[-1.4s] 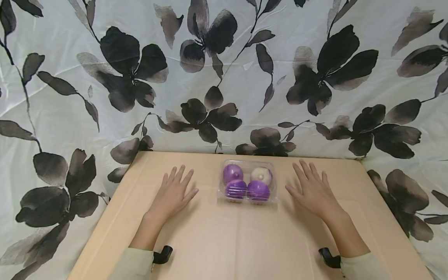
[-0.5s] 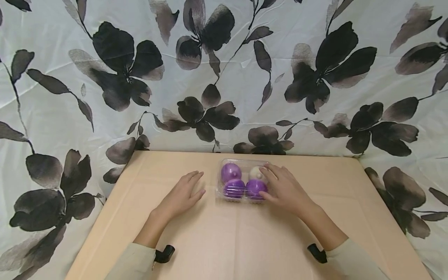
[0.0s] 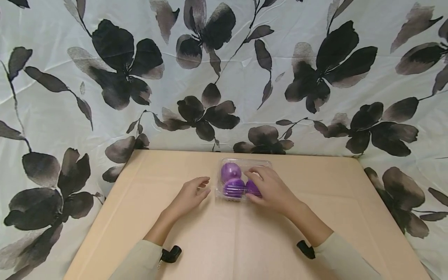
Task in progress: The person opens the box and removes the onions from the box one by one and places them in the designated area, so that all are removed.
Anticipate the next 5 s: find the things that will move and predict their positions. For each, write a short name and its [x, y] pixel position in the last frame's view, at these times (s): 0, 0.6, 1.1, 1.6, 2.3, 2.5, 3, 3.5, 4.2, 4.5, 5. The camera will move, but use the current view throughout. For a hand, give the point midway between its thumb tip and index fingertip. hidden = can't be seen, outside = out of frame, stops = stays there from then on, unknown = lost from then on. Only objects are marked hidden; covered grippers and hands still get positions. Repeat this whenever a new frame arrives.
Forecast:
left hand: [208, 184] [213, 189] stops
right hand: [244, 185] [234, 188] [226, 195] [222, 196] [223, 191] [224, 190] [224, 190] [226, 180] [226, 177] [228, 175] [239, 159]

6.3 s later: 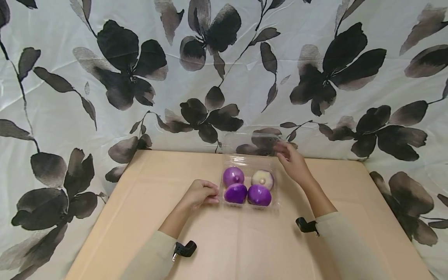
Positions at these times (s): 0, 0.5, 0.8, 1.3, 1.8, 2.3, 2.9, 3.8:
right hand: [277, 149] [275, 155] [275, 160] [275, 163] [274, 166] [281, 165] [276, 171] [257, 197]

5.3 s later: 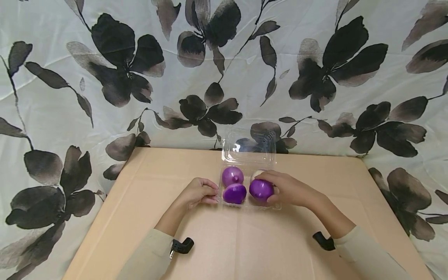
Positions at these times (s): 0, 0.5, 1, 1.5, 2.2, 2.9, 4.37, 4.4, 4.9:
dark purple onion: [261, 190] [276, 178] [295, 174] [323, 168] [350, 169] [352, 174] stops
right hand: [260, 192] [276, 179] [296, 174] [327, 167] [358, 168] [364, 173] stops

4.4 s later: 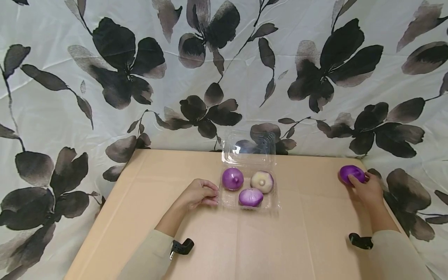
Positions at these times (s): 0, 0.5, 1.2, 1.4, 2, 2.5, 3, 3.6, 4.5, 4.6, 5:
purple onion with pale streaks: [251, 198] [251, 198] [251, 198] [251, 198] [251, 198] [251, 198] [251, 198] [249, 198] [248, 196] [249, 193] [261, 179]
right hand: [364, 175] [365, 174] [367, 166] [355, 160] [304, 161] [267, 180] [250, 195] [247, 203] [246, 197] [247, 195] [259, 181]

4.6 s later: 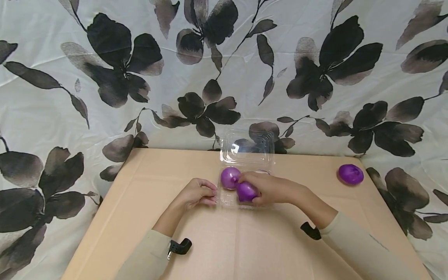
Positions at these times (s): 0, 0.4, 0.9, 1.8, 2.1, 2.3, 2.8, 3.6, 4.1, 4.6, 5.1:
purple onion with pale streaks: [248, 191] [260, 178] [290, 164] [314, 168] [314, 171] stops
right hand: [245, 194] [258, 179] [290, 164] [318, 168] [317, 170] [318, 172] [318, 173] [320, 172] [315, 163] [281, 168] [264, 177]

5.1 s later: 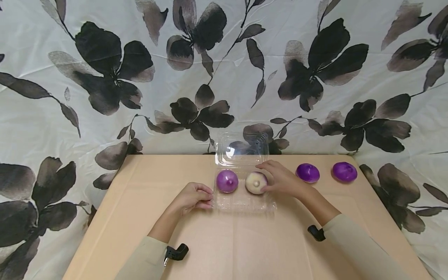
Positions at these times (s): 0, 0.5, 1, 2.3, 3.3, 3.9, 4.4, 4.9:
cream white onion: [256, 183] [256, 182] [253, 185] [277, 176] [354, 176] [359, 194] stops
right hand: [258, 179] [254, 183] [252, 187] [276, 177] [356, 176] [365, 192] [360, 195] [360, 194]

